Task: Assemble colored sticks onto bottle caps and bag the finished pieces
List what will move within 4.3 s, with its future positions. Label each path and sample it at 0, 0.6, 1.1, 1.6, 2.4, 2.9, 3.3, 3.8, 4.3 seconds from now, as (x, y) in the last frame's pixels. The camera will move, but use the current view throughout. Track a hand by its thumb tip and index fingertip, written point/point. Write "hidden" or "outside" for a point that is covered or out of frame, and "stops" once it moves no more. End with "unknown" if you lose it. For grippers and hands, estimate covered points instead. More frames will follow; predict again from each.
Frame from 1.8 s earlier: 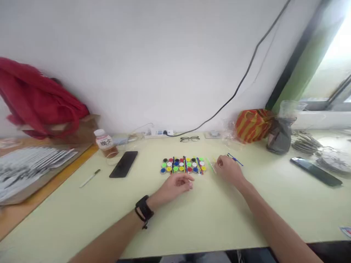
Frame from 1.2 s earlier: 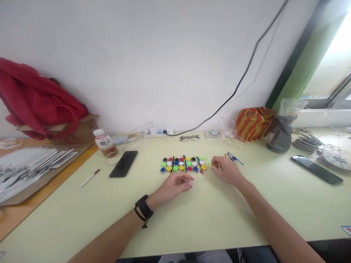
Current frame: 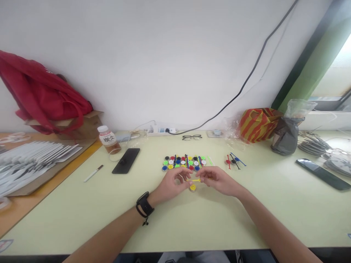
yellow plastic cap: (192, 188) (192, 188) (192, 188) (195, 184) (193, 185) (193, 184) (192, 183) (192, 181) (193, 179)
left hand: (194, 183)/(194, 175) (194, 185)/(194, 185) (193, 185)/(194, 186) (192, 186)/(196, 187) (192, 192)/(194, 188) (189, 180)/(191, 175) (189, 179)/(191, 176) (190, 182)/(193, 182) (192, 177)/(196, 176)
right hand: (201, 180)/(196, 180) (194, 184)/(196, 184) (198, 189)/(195, 184) (197, 182)/(199, 183) (198, 184)/(201, 186) (199, 178)/(196, 175) (201, 174)/(208, 182) (197, 185)/(192, 186) (199, 180)/(196, 182)

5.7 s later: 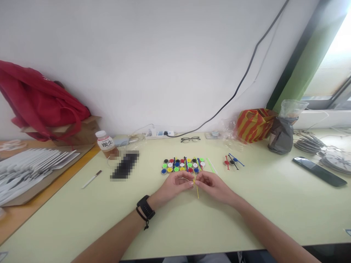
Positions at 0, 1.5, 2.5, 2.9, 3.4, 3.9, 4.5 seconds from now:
yellow plastic cap: (195, 180) (193, 186) (224, 162) hidden hidden hidden (221, 163)
yellow plastic stick: (197, 188) (194, 192) hidden hidden (221, 158) hidden hidden
left hand: (194, 185)/(194, 181) (194, 191)/(192, 188) (195, 186)/(195, 188) stops
right hand: (195, 182)/(198, 186) (194, 185)/(201, 194) (225, 162)/(225, 164) (223, 164)/(224, 166) (225, 163)/(228, 166) (216, 167)/(212, 168) (220, 163)/(218, 165)

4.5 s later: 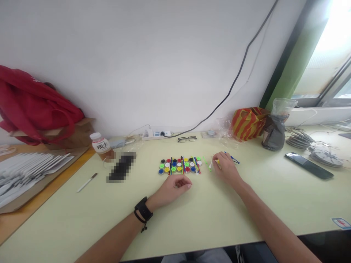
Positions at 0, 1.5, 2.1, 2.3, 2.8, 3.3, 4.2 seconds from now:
white plastic stick: (211, 164) (212, 180) (212, 175) (214, 173) (209, 159) (206, 165) (209, 167)
right hand: (216, 162)/(214, 163) (207, 168)/(207, 171) (208, 171)/(207, 169) (210, 164)/(207, 161) (208, 163)/(209, 169) (212, 171)/(211, 174) (216, 169)/(216, 173)

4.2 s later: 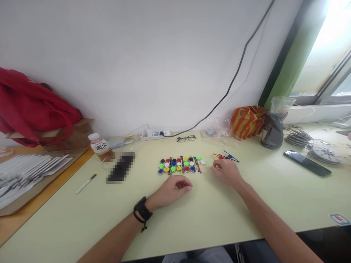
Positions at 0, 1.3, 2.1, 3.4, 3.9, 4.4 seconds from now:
white plastic cap: (203, 162) (187, 182) (187, 180) (188, 176) stops
white plastic stick: (208, 166) (186, 182) (187, 182) (190, 181) stops
left hand: (192, 188)/(192, 190) (192, 187)/(191, 182) (192, 184)/(192, 181) (189, 179)/(187, 176) (189, 179)/(187, 175) (190, 181)/(188, 177)
right hand: (215, 168)/(216, 172) (195, 179)/(190, 180) (193, 182)/(193, 184) (198, 197)/(205, 193) (198, 179)/(195, 159) (192, 182)/(194, 183)

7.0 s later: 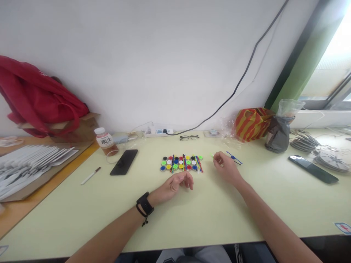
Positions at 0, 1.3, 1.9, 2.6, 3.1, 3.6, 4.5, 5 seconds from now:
green plastic cap: (200, 157) (200, 157) (209, 161) (193, 187) (189, 181) stops
green plastic stick: (211, 159) (208, 159) (215, 160) (198, 180) (195, 181) (186, 184) (189, 180) (190, 181)
left hand: (184, 174)/(193, 187) (184, 184)/(184, 193) (184, 182)/(182, 191) (196, 196)/(196, 186) (192, 187)/(192, 183) (195, 187)/(196, 181) (192, 183)/(195, 179) (192, 184)/(194, 182)
right hand: (215, 161)/(213, 159) (213, 160)/(209, 159) (223, 160)/(219, 161) (206, 177)/(202, 179) (204, 189)/(201, 184) (196, 180)/(196, 184) stops

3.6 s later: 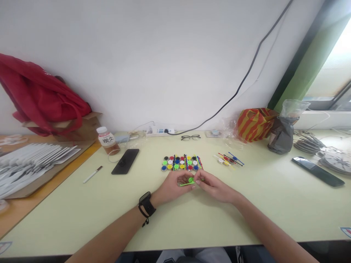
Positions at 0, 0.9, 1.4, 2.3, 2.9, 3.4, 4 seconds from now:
green plastic stick: (188, 184) (190, 180) (191, 181) (193, 181) (194, 182) (196, 184) hidden
left hand: (197, 187)/(198, 181) (194, 183)/(197, 179) (193, 184)/(195, 182) (192, 178)/(190, 173) (193, 180)/(190, 175) (195, 186)/(193, 178) (191, 169)/(192, 168)
right hand: (197, 181)/(197, 185) (197, 180)/(197, 183) (198, 182)/(198, 185) (200, 176)/(208, 152) (196, 178)/(200, 184) (196, 180)/(200, 185) (209, 162)/(216, 170)

